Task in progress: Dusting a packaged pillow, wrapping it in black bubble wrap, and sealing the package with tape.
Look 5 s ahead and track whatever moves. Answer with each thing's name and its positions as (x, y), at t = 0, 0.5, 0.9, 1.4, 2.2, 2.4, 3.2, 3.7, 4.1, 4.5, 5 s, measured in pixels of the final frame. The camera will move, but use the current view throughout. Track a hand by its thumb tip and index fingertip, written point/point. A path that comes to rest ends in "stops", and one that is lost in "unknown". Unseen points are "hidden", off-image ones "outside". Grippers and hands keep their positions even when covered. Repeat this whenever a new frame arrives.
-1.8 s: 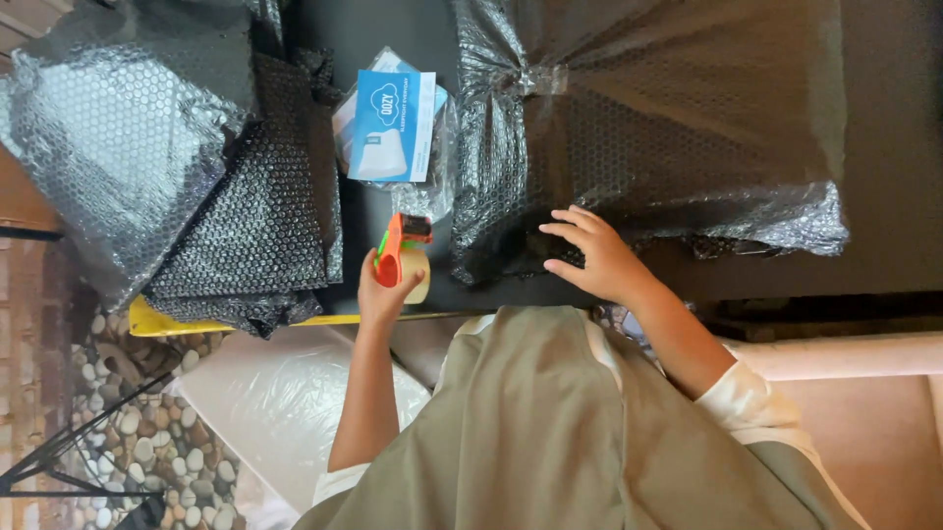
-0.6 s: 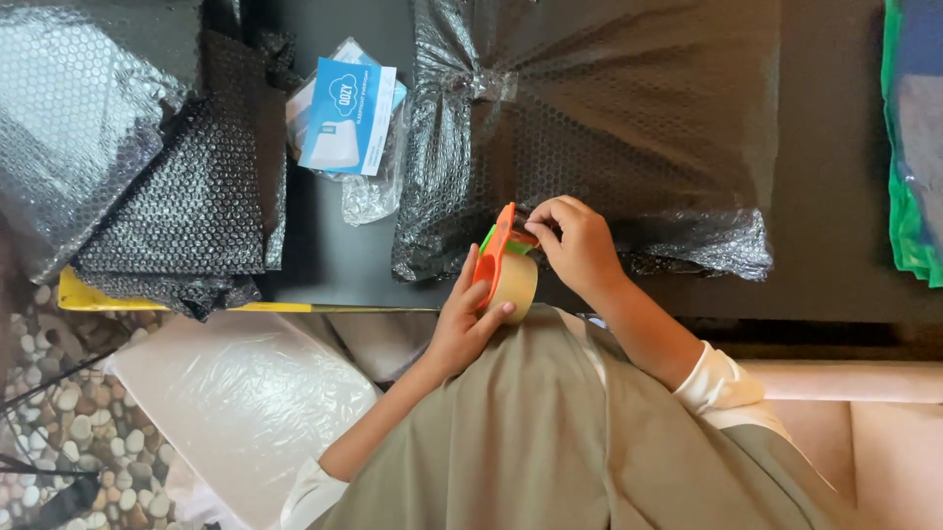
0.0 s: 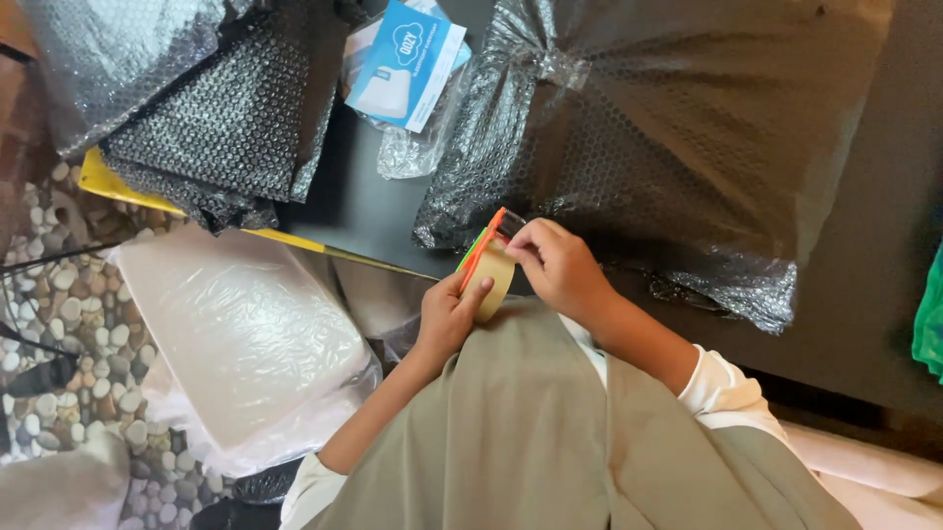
orange and green tape dispenser: (489, 265) (443, 278) (409, 288) (386, 284) (435, 285) (435, 288) (428, 328) (346, 355) (269, 373) (276, 346) (340, 323)
strip of clear tape: hidden hidden (451, 210) (441, 209) (502, 210) (502, 215) (467, 265) (395, 288) (314, 258) (307, 255) (312, 263)
left hand: (490, 283)/(477, 301) (453, 317)/(441, 320) (405, 323)/(382, 331) (367, 326)/(385, 315) (417, 315)/(405, 329) (419, 327)/(411, 338) (412, 367)/(407, 376) (342, 407)/(351, 404) (261, 410)/(283, 400) (265, 380)/(281, 376) (342, 355)/(352, 361)
right hand: (515, 242)/(520, 243) (483, 243)/(496, 237) (474, 142)/(505, 140) (459, 151)/(488, 143) (516, 170)/(537, 162) (515, 180)/(533, 172) (448, 253)/(460, 250) (385, 276)/(393, 267) (299, 243)/(307, 234) (302, 241)/(319, 213) (298, 300)/(287, 276)

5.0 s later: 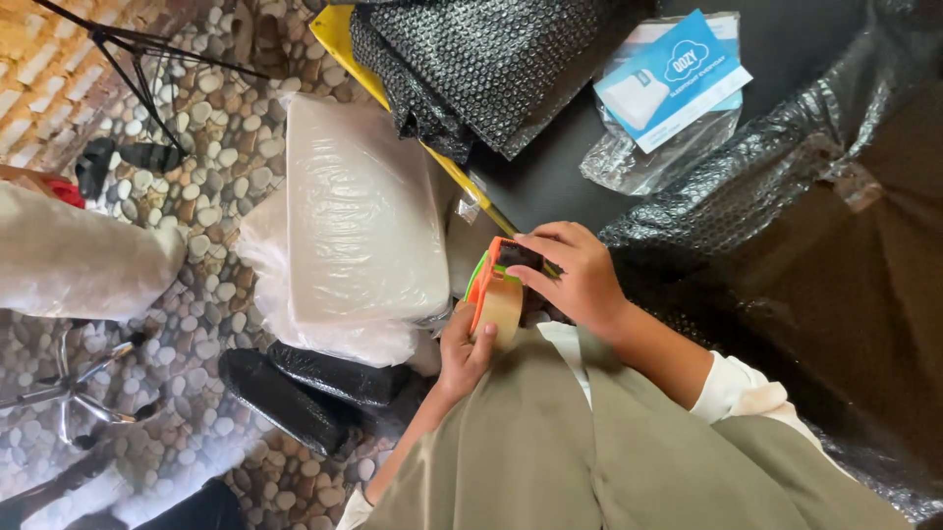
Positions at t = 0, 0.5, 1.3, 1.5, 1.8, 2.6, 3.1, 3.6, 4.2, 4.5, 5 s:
orange and green tape dispenser: (498, 291) (551, 328) (576, 371) (565, 374) (512, 365) (439, 292) (523, 260) (525, 264) (524, 288) (513, 303) (471, 309)
strip of clear tape: hidden hidden (629, 311) (600, 304) (538, 308) (495, 210) (492, 218) stops
strip of clear tape: hidden hidden hidden hidden hidden hidden hidden hidden (589, 241) (556, 246) (513, 287)
left hand: (489, 323)/(487, 330) (557, 358)/(540, 369) (569, 402)/(557, 412) (560, 407)/(539, 417) (509, 403)/(499, 415) (422, 323)/(428, 332) (507, 295)/(495, 300) (519, 286)/(498, 298) (518, 319)/(498, 329) (504, 340)/(478, 348) (469, 351)/(445, 359)
right hand: (510, 266)/(514, 239) (592, 305)/(600, 311) (664, 295)/(679, 291) (613, 290)/(626, 287) (538, 312)/(546, 313) (497, 211)/(516, 194) (558, 246)/(566, 240) (561, 263)/(570, 267) (620, 208)/(645, 217) (564, 222)/(577, 229) (498, 270)/(507, 275)

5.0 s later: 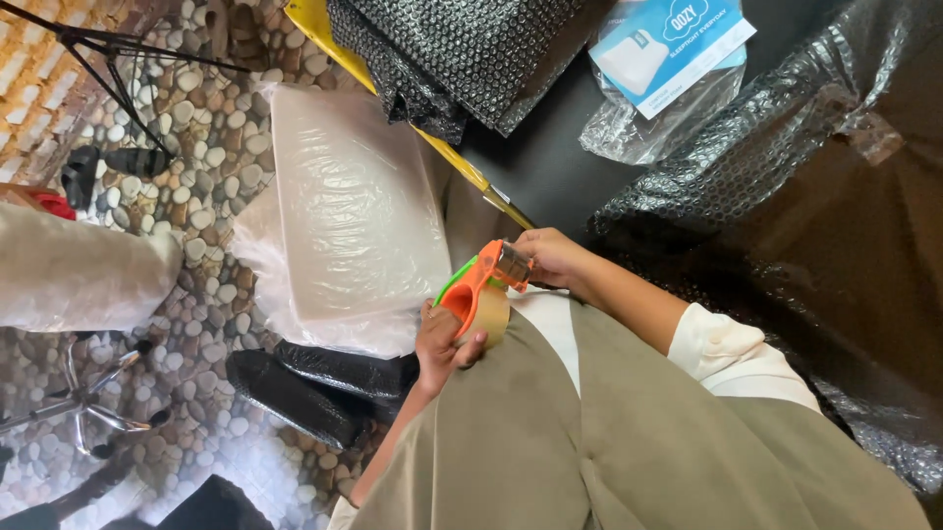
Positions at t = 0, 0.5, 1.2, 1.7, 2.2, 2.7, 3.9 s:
orange and green tape dispenser: (483, 291) (438, 264) (494, 248) (546, 262) (583, 284) (551, 319) (470, 270)
strip of clear tape: (523, 265) (512, 225) (517, 223) stops
strip of clear tape: hidden hidden hidden hidden (670, 257) (592, 244) hidden
left hand: (485, 335)/(460, 344) (426, 306)/(415, 316) (477, 283)/(464, 289) (541, 297)/(505, 300) (572, 327)/(547, 323) (533, 354)/(513, 361) (444, 299)/(440, 305)
right hand: (507, 249)/(516, 254) (517, 216)/(531, 213) (522, 224)/(535, 201) (596, 243)/(603, 249) (725, 222)/(735, 226) (602, 221)/(612, 220) (536, 234)/(552, 212)

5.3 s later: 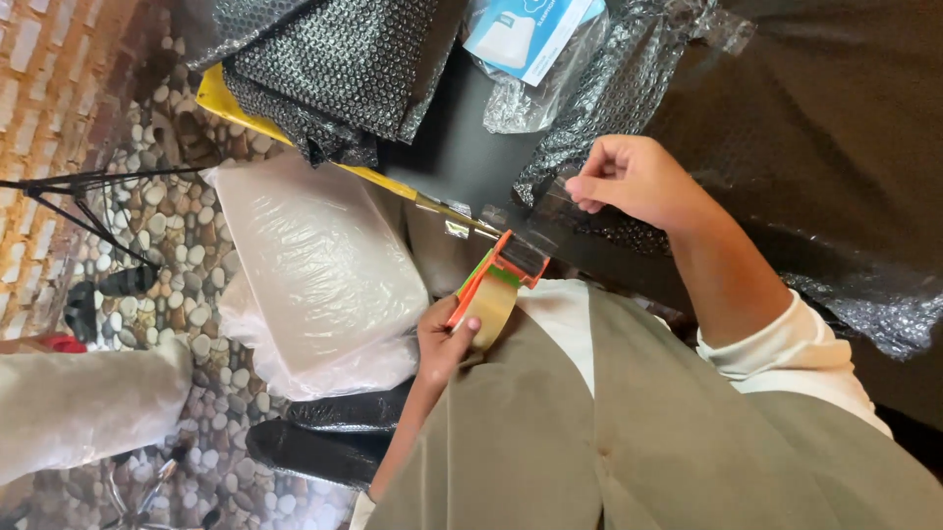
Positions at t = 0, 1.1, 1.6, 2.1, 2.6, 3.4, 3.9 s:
orange and green tape dispenser: (495, 289) (420, 293) (416, 272) (428, 278) (472, 281) (508, 294) (489, 312)
strip of clear tape: (550, 215) (508, 287) (530, 246) hidden hidden (517, 243) (517, 243)
strip of clear tape: hidden hidden hidden hidden hidden (582, 247) (527, 271)
left hand: (484, 318)/(460, 332) (417, 343)/(407, 347) (398, 306)/(393, 315) (414, 311)/(417, 316) (472, 314)/(452, 320) (509, 331)/(475, 343) (474, 350)/(456, 362)
right hand: (574, 189)/(583, 187) (503, 262)/(514, 265) (520, 248)/(528, 239) (466, 255)/(474, 225) (507, 254)/(515, 257) (605, 218)/(612, 219) (520, 258)/(531, 259)

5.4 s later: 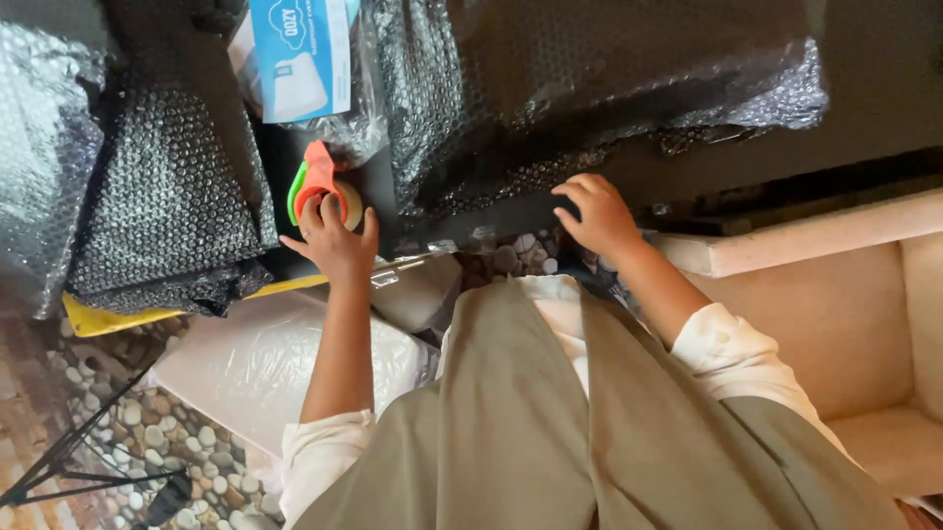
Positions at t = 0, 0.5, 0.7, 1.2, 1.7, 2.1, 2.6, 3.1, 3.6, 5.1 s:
pillow wrapped in black bubble wrap: (589, 81) (603, 24) (598, 24) (604, 18) (615, 9) (608, 17) (565, 39) (532, 54) (545, 57) (616, 19)
strip of clear tape: hidden hidden hidden hidden hidden hidden hidden hidden (320, 299) (612, 137)
left hand: (373, 212)/(343, 197) (574, 176)/(581, 128) (568, 178)/(576, 127) (575, 149)/(574, 132) (588, 109)/(589, 112) (577, 121)/(575, 112) (424, 232)/(416, 219) (304, 294)/(274, 290) (311, 306)/(317, 319) (597, 136)/(594, 114)
right hand: (555, 212)/(553, 192) (619, 152)/(623, 112) (620, 143)/(621, 126) (624, 123)/(625, 120) (631, 110)/(640, 113) (601, 149)/(598, 118) (607, 133)/(586, 102) (601, 135)/(588, 100) (606, 136)/(592, 100) (629, 131)/(616, 101)

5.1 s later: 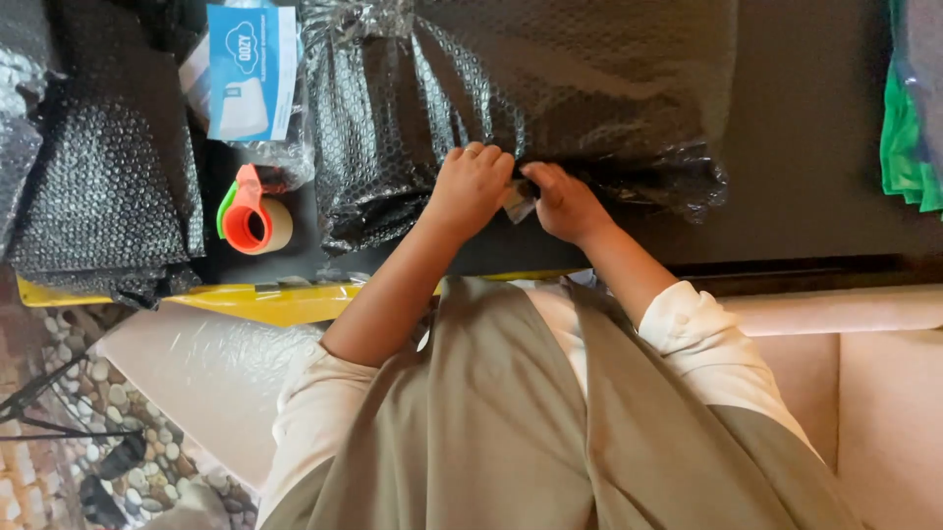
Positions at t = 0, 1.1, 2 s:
strip of clear tape: (517, 202) (519, 143) (516, 152)
left hand: (506, 197)/(499, 179) (515, 161)/(497, 133) (496, 156)/(490, 140)
right hand: (546, 195)/(526, 168) (533, 200)/(528, 191) (515, 196)/(512, 165)

